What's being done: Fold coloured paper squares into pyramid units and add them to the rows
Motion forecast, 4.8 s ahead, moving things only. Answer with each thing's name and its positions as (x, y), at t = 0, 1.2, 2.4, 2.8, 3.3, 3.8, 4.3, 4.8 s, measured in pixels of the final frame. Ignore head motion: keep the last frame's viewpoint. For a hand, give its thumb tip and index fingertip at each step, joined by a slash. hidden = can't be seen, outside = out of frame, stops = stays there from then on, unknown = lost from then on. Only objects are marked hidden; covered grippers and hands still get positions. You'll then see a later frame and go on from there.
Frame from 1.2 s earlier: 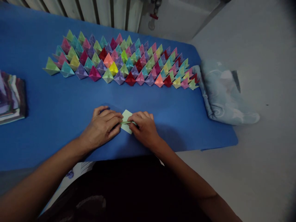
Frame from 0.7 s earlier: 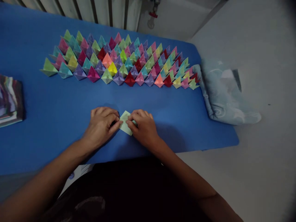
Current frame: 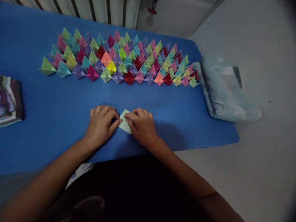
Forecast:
pale green folded paper: (125, 122) (128, 123) (136, 118) (132, 123) (128, 116) (128, 127) (129, 123) (129, 122)
left hand: (121, 118)/(118, 119) (122, 115)/(127, 114) (133, 130)/(123, 134) (129, 121)/(123, 120) (122, 115)/(123, 115) (121, 133)/(124, 130) (122, 126)/(120, 127) (122, 123)/(117, 125)
right hand: (128, 119)/(123, 117) (141, 117)/(136, 111) (133, 121)/(133, 116) (131, 123)/(128, 120) (132, 115)/(129, 115) (133, 131)/(131, 127) (136, 125)/(136, 128) (137, 123)/(139, 127)

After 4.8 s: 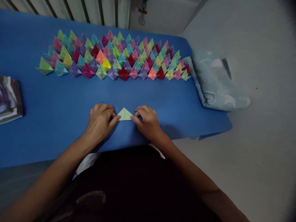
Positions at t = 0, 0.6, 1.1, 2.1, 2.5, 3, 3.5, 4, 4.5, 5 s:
pale green folded paper: (125, 115) (125, 115) (126, 114) (128, 116) (129, 115) (131, 116) (129, 106) (126, 109) (131, 116) (137, 130)
left hand: (119, 115)/(114, 118) (119, 115)/(114, 117) (120, 122)/(127, 120) (123, 117)/(123, 118) (122, 118)/(123, 118) (124, 116)/(123, 118) (123, 109)/(122, 115) (120, 109)/(120, 114) (127, 114)/(129, 109) (129, 123)/(138, 117)
right hand: (133, 115)/(135, 119) (134, 115)/(135, 118) (133, 117)/(130, 117) (145, 126)/(142, 120) (144, 126)/(142, 120) (144, 125)/(142, 120) (131, 116)/(133, 113) (129, 113)/(127, 110) (138, 118)/(132, 116) (147, 128)/(137, 126)

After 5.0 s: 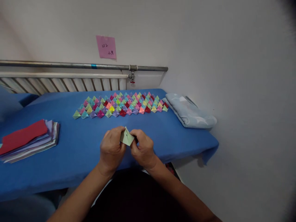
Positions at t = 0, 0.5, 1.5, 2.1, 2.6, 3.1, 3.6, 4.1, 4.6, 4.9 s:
pale green folded paper: (127, 137) (128, 136) (128, 138) (130, 140) (128, 140) (127, 141) (124, 143) (125, 148) (127, 151) (128, 149)
left hand: (123, 133)/(126, 128) (122, 138)/(126, 133) (125, 143)/(120, 133) (125, 143)/(126, 136) (124, 142)/(124, 135) (124, 143)/(125, 138) (125, 141)/(118, 136) (127, 146)/(123, 141) (129, 148)/(128, 155) (129, 150)/(128, 158)
right hand: (133, 137)/(127, 135) (133, 136)/(128, 132) (134, 137)/(130, 134) (129, 139)/(127, 135) (129, 138)/(129, 131) (135, 141)/(128, 139) (135, 142)/(129, 137) (125, 141)/(125, 144) (127, 141)/(128, 146) (129, 138)/(130, 143)

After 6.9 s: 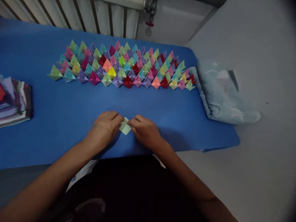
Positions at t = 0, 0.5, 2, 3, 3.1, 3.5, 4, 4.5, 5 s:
left hand: (120, 123)/(121, 125) (122, 131)/(125, 128) (122, 122)/(119, 125) (122, 122)/(119, 124) (122, 122)/(118, 124) (124, 124)/(127, 123) (116, 127)/(128, 125) (123, 122)/(129, 121) (123, 124)/(118, 123)
right hand: (132, 124)/(127, 126) (131, 130)/(126, 126) (130, 122)/(131, 123) (130, 121)/(129, 122) (131, 120)/(129, 122) (131, 120)/(130, 123) (136, 127)/(128, 125) (138, 128)/(128, 125) (141, 125)/(136, 121)

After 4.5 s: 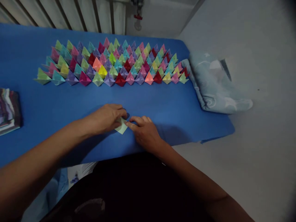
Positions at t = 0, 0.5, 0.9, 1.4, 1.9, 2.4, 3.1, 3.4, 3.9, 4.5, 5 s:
pale green folded paper: (122, 126) (119, 123) (121, 119) (122, 120) (121, 126) (121, 124) (121, 124) (121, 123) (122, 124) stops
left hand: (119, 122)/(124, 120) (118, 123)/(112, 123) (122, 122)/(114, 125) (119, 117)/(118, 121) (116, 129)/(119, 127) (117, 127)/(118, 127) (118, 122)/(116, 122) (114, 130)/(123, 126) (114, 130)/(122, 126) (120, 125)/(121, 126) (120, 126)/(120, 126)
right hand: (134, 126)/(124, 124) (136, 123)/(131, 119) (120, 124)/(122, 124) (124, 120)/(122, 122) (127, 129)/(121, 126) (126, 126)/(126, 128) (127, 123)/(127, 125) (127, 122)/(127, 126) (131, 124)/(130, 124) stops

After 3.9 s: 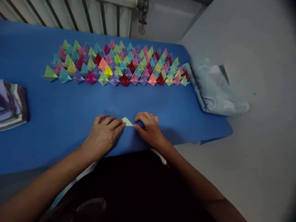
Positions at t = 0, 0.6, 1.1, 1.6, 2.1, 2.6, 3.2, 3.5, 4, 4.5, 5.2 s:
pale green folded paper: (127, 122) (128, 122) (128, 123) (129, 117) (128, 119) (127, 123) (126, 126) (128, 125) (126, 133) (123, 134) (122, 133)
left hand: (119, 128)/(126, 124) (124, 123)/(125, 124) (125, 124)/(124, 124) (124, 120)/(127, 120) (125, 119)/(130, 116) (128, 124)/(127, 119) (131, 129)/(126, 117) (130, 130)/(126, 136) (128, 130)/(123, 135) (119, 131)/(117, 134) (119, 135)/(121, 135)
right hand: (135, 123)/(133, 122) (137, 123)/(135, 122) (137, 123)/(135, 123) (138, 123)/(135, 122) (129, 121)/(129, 119) (133, 123)/(128, 121) (127, 123)/(128, 123) (129, 121)/(130, 123) (124, 123)/(126, 129) (129, 139)/(121, 135) (126, 137)/(125, 136)

